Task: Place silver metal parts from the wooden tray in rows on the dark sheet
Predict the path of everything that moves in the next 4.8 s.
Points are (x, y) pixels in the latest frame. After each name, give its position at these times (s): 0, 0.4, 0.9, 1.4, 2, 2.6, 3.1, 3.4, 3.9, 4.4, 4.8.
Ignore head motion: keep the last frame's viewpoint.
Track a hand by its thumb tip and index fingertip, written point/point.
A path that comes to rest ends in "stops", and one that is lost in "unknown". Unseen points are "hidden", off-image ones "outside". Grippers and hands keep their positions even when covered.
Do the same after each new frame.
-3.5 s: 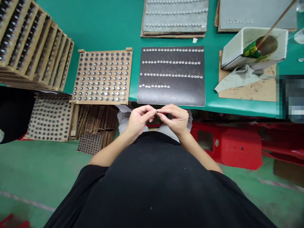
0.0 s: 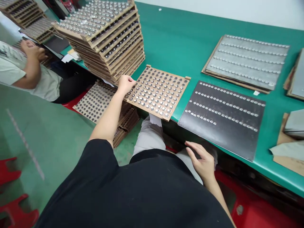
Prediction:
small silver disc: (215, 124) (215, 124) (212, 126) (204, 141) (202, 147) (202, 146) (201, 146) (201, 148) (199, 143) (180, 123) (134, 86)
left hand: (135, 80)/(134, 80) (146, 83)/(144, 89) (191, 137)/(183, 140) (211, 142)/(199, 143) (207, 147)/(197, 147) (208, 147)/(196, 147) (208, 148)/(195, 147) (208, 149)/(194, 148) (204, 144)/(194, 145) (182, 122)/(175, 123) (132, 86)/(132, 87)
right hand: (188, 148)/(185, 145) (219, 140)/(213, 149) (212, 126)/(210, 127) (204, 143)/(202, 142) (210, 141)/(203, 148) (203, 146)/(200, 151) (209, 148)/(201, 148) (204, 144)/(203, 153) (200, 144)/(196, 148) (197, 146)/(192, 142) (201, 145)/(198, 153)

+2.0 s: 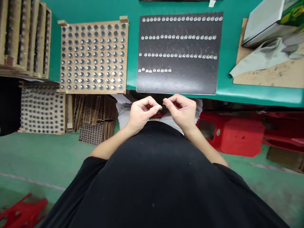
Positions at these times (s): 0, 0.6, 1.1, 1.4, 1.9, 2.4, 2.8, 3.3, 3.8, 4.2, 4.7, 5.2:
small silver disc: (161, 108) (160, 107) (159, 108) (159, 110) (156, 106) (128, 93) (63, 71) hidden hidden hidden hidden hidden
small silver disc: (170, 70) (170, 70) (170, 70) (170, 70) (170, 70) (170, 70) (170, 70) (170, 70) (165, 83) (162, 105) (157, 106) (159, 109)
left hand: (164, 106)/(157, 111) (163, 106)/(156, 111) (163, 107)/(155, 112) (163, 108)/(154, 113) (159, 105)/(153, 110) (129, 92)/(126, 96) (62, 73)/(60, 75) (93, 78)/(92, 79) (154, 107)/(150, 111) (164, 103)/(159, 109) (160, 104)/(155, 109) (164, 108)/(157, 113)
right hand: (164, 98)/(165, 108) (158, 108)/(162, 112) (163, 107)/(162, 109) (160, 104)/(165, 113) (155, 107)/(158, 112) (160, 108)/(157, 106) (163, 106)/(165, 114) (168, 82)/(172, 84) (166, 82)/(165, 85) (162, 106)/(160, 107) (159, 108)/(158, 111) (169, 101)/(165, 111)

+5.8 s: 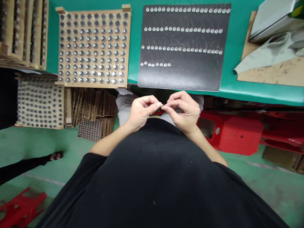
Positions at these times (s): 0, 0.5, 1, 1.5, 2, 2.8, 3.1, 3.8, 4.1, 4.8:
small silver disc: (161, 105) (160, 105) (150, 105) (62, 42) hidden hidden hidden hidden hidden hidden
small silver disc: (169, 65) (169, 65) (169, 65) (169, 65) (169, 65) (162, 94) (163, 97) (161, 103) stops
left hand: (167, 104)/(158, 109) (166, 105)/(157, 110) (154, 104)/(147, 106) (66, 46)/(63, 48) (80, 39)/(81, 43) (163, 92)/(159, 97) (167, 95)/(160, 102) (166, 101)/(159, 107) (166, 102)/(158, 107) (165, 100)/(157, 104)
right hand: (161, 106)/(163, 110) (163, 105)/(163, 109) (163, 103)/(165, 114) (160, 106)/(160, 113) (170, 84)/(171, 89) (163, 94)/(161, 96) (163, 98)/(161, 99) (167, 95)/(168, 106) (171, 97)/(167, 102) (164, 105)/(165, 110)

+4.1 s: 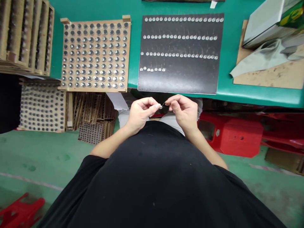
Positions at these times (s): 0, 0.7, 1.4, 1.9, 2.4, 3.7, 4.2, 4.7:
small silver disc: (161, 106) (159, 105) (159, 105) (158, 105) (160, 108) (160, 111) (108, 82) (61, 51)
left hand: (165, 106)/(157, 110) (163, 103)/(156, 107) (163, 103)/(156, 108) (162, 104)/(154, 108) (165, 107)/(155, 111) (166, 109)/(155, 113) (107, 83)/(103, 86) (57, 42)/(58, 49)
right hand: (169, 101)/(166, 105) (162, 108)/(165, 113) (165, 107)/(165, 111) (170, 103)/(164, 112) (165, 102)/(163, 107) (162, 105)/(165, 113) (161, 109)/(157, 105) (166, 102)/(166, 114)

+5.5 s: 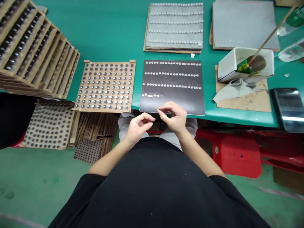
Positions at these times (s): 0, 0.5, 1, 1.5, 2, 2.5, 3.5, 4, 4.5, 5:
small silver disc: (158, 110) (161, 120) (162, 127) (160, 128) (159, 127) (159, 127) (158, 128) (158, 130) (156, 127) (92, 85)
left hand: (155, 123)/(153, 123) (164, 120)/(158, 124) (165, 126)/(159, 130) (163, 127)/(157, 131) (163, 126)/(156, 130) (161, 126)/(156, 130) (162, 128)/(155, 130) (162, 129)/(155, 132) (159, 127)/(153, 130) (94, 85)/(92, 87)
right hand: (159, 109)/(158, 110) (162, 122)/(160, 122) (168, 117)/(166, 125) (164, 120)/(164, 127) (161, 127)/(162, 129) (157, 131)/(162, 132) (163, 126)/(161, 125) (163, 126)/(162, 132) (162, 126)/(159, 132) (163, 125)/(163, 131)

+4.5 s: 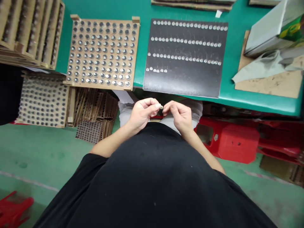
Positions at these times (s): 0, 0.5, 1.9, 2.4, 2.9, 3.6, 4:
small silver disc: (161, 107) (84, 53) hidden hidden hidden hidden hidden
small silver disc: (165, 71) (165, 71) (164, 98) (166, 104) (165, 108) (162, 106) (162, 106)
left hand: (165, 106)/(157, 111) (86, 53)/(84, 56) (163, 98)/(159, 101) (169, 102)/(162, 107) (168, 106)/(163, 111) (166, 105)/(159, 110) (166, 106)/(158, 111)
right hand: (169, 106)/(163, 114) (167, 107)/(166, 114) (164, 98)/(163, 100) (168, 103)/(165, 105) (172, 98)/(171, 107) (161, 107)/(164, 113) (169, 105)/(163, 107)

